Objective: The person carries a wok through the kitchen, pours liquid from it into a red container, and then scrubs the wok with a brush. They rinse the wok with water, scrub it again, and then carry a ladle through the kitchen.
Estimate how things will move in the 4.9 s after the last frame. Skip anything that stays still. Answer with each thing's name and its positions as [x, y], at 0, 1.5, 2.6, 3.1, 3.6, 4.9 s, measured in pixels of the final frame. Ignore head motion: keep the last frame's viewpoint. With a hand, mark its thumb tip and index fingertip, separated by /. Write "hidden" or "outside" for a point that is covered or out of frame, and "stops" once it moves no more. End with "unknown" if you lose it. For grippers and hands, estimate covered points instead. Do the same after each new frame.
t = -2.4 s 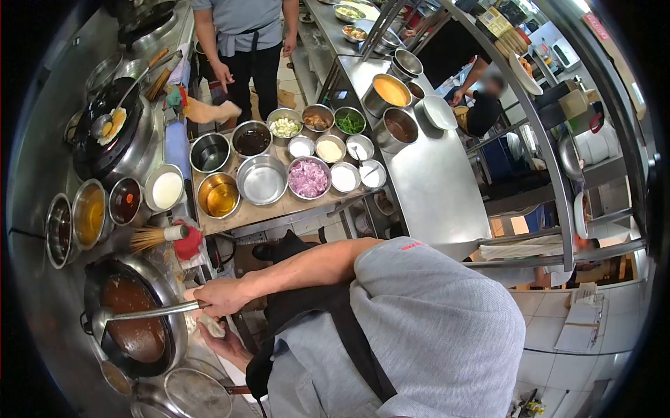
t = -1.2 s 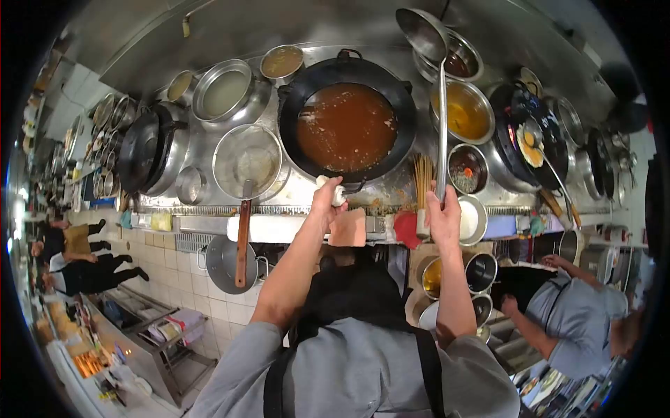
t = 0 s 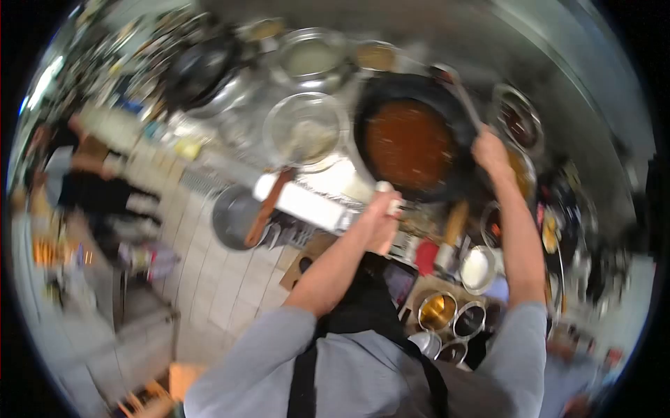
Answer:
black two-handled wok: [412, 138] [396, 142] [204, 205] [146, 273] [128, 320] outside
long steel ladle with wooden grip: [471, 113] [467, 100] [209, 110] [113, 211] [91, 282] outside
folded white cloth: [389, 198] [373, 203] [235, 262] [187, 308] [170, 336] [179, 405]
left hand: [400, 195]/[396, 194] [385, 204]/[381, 200] [241, 260]/[241, 256] [187, 303]/[188, 302] [167, 331]/[168, 329] [175, 405]/[178, 404]
right hand: [483, 139]/[483, 133] [487, 122]/[483, 114] [238, 112]/[243, 108] [120, 208]/[124, 202] [91, 273]/[92, 271] outside

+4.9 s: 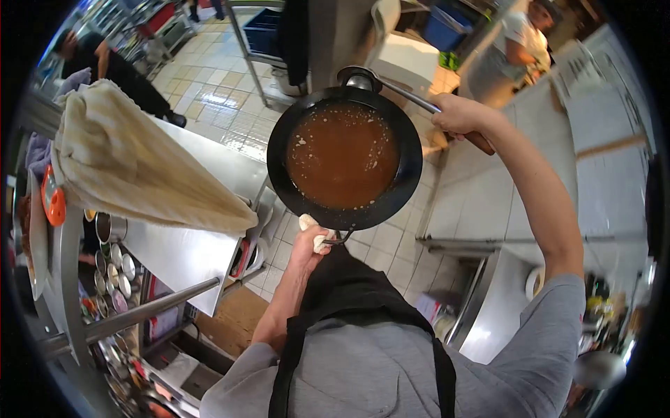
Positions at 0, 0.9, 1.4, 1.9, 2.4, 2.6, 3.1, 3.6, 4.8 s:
black two-handled wok: [344, 158] [217, 93] [183, 67] [171, 44] [171, 23] [175, 14] outside outside outside
long steel ladle with wooden grip: [412, 98] [219, 39] [186, 26] [177, 13] outside outside outside outside outside
folded white cloth: [314, 232] [239, 150] [200, 108] [177, 75] [168, 48] [171, 37] [178, 9] outside outside
left hand: [323, 230]/[322, 227] [241, 144]/[242, 142] [202, 102]/[204, 103] [179, 71]/[181, 72] [170, 45]/[172, 45] [173, 34]/[174, 35] [181, 7]/[182, 7] outside outside
right hand: [438, 119]/[438, 119] [240, 32]/[246, 32] [202, 16]/[206, 16] [188, 7]/[192, 7] outside outside outside outside outside

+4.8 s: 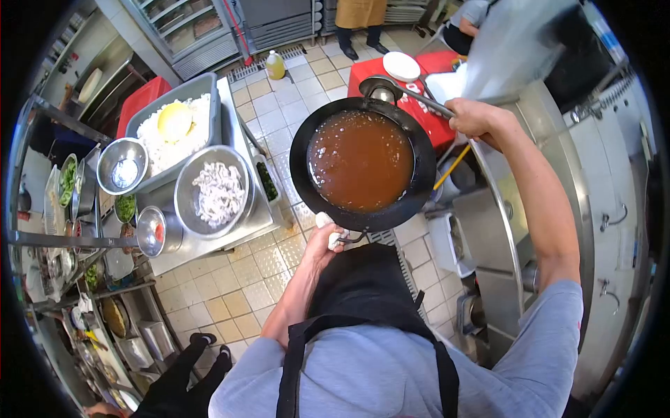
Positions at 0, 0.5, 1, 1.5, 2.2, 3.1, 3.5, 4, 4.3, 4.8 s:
black two-handled wok: [362, 164] [320, 71] [274, 24] [238, 11] [202, 21] [170, 39] [146, 58] [112, 90] [93, 113] [73, 150]
long steel ladle with wooden grip: [428, 102] [354, 16] outside outside outside [152, 21] [126, 45] [95, 80] [78, 104] [61, 140]
folded white cloth: [329, 228] [308, 134] [274, 69] [253, 43] [224, 43] [198, 51] [176, 64] [138, 91] [116, 112] [90, 149]
left hand: [337, 227]/[338, 227] [316, 130]/[317, 131] [281, 64]/[281, 66] [257, 38]/[257, 41] [226, 38]/[225, 41] [198, 46]/[199, 48] [175, 60]/[177, 61] [138, 88]/[139, 89] [115, 109]/[116, 110] [90, 146]/[91, 146]
right hand: [458, 125]/[451, 123] [381, 20]/[378, 20] outside outside outside [164, 8]/[163, 12] [135, 32]/[134, 36] [100, 67]/[101, 70] [82, 93]/[83, 93] [63, 130]/[64, 132]

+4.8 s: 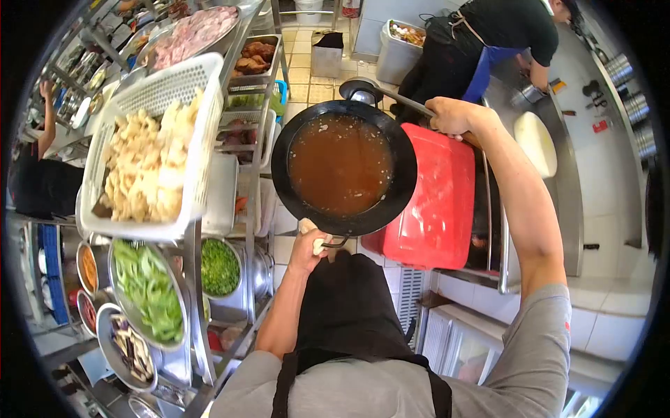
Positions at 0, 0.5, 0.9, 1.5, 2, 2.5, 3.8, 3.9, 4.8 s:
black two-handled wok: [343, 167] [341, 76] [336, 49] [337, 42] [337, 42] [338, 39] stops
long steel ladle with wooden grip: [410, 103] [385, 37] [374, 22] [371, 21] [371, 24] [370, 22] stops
folded white cloth: [312, 234] [316, 130] [314, 89] [317, 72] [317, 68] [318, 62] [320, 57] stops
left hand: [321, 234]/[322, 232] [323, 128]/[324, 129] [321, 88]/[320, 87] [322, 71]/[322, 72] [321, 67]/[321, 68] [323, 62]/[323, 62] [325, 57]/[325, 57] stops
right hand: [435, 125]/[431, 122] [402, 46]/[399, 45] [389, 27]/[388, 28] [382, 24]/[383, 25] [380, 27]/[381, 28] [378, 23]/[380, 25] stops

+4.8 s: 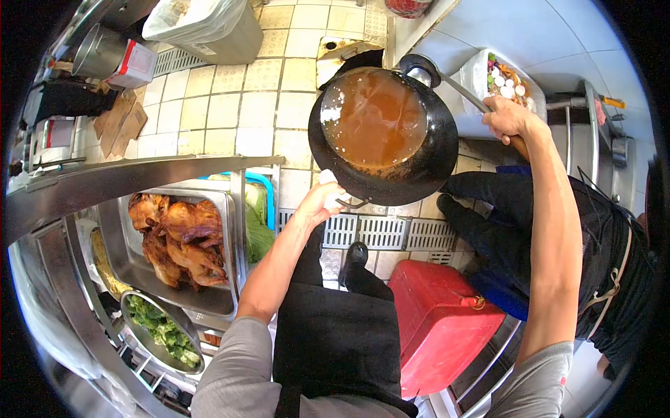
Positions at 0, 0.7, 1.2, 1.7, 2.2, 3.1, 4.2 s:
black two-handled wok: [383, 136] [383, 135] [385, 133] [388, 132] [389, 129] [393, 120] [395, 102]
long steel ladle with wooden grip: [470, 97] [469, 96] [469, 94] [470, 92] [468, 88] [466, 80] [473, 116]
folded white cloth: [331, 188] [330, 188] [333, 186] [334, 185] [337, 181] [340, 171] [354, 157]
left hand: [340, 186]/[342, 189] [339, 184]/[341, 188] [343, 188]/[345, 186] [344, 183]/[346, 184] [348, 180]/[346, 179] [350, 166]/[351, 166] [360, 143]/[367, 150]
right hand: [490, 120]/[491, 121] [486, 118]/[489, 119] [489, 116]/[492, 119] [490, 114]/[492, 117] [488, 109]/[489, 113] [485, 98]/[490, 109] [488, 174]/[492, 155]

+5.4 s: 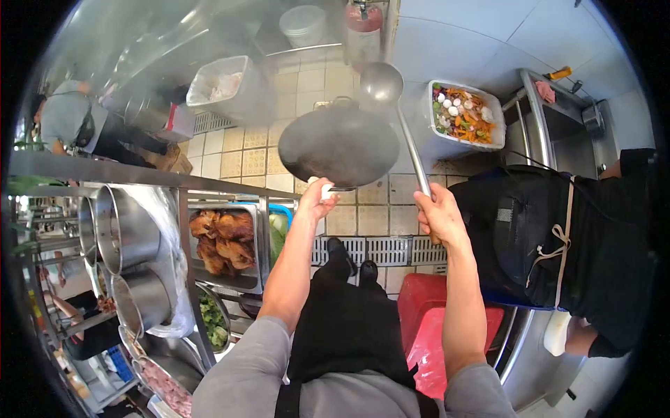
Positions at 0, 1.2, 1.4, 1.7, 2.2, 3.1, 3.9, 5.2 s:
black two-handled wok: [338, 148] [218, 94] [229, 85] [225, 81] [271, 110] [271, 118] [276, 123] [343, 314]
long steel ladle with wooden grip: [410, 146] [401, 147] [412, 148] [413, 148] [366, 129] [368, 92] [356, 79] [468, 310]
folded white cloth: [325, 189] [233, 154] [236, 150] [237, 150] [248, 160] [254, 167] [261, 172] [328, 340]
square metal tin with cut-open top: [335, 103] [335, 103] [335, 103] [335, 103] [335, 103] [352, 95] [345, 89] [345, 89]
left hand: [330, 182]/[327, 184] [235, 140]/[238, 144] [237, 137]/[243, 142] [239, 134]/[245, 139] [247, 146]/[259, 153] [250, 155]/[264, 160] [260, 159]/[272, 164] [333, 335]/[331, 336]
right hand: [416, 192]/[417, 198] [399, 174]/[398, 176] [405, 172]/[405, 176] [406, 174]/[406, 178] [362, 141]/[366, 144] [361, 107]/[366, 109] [345, 86]/[349, 86] [480, 341]/[484, 337]

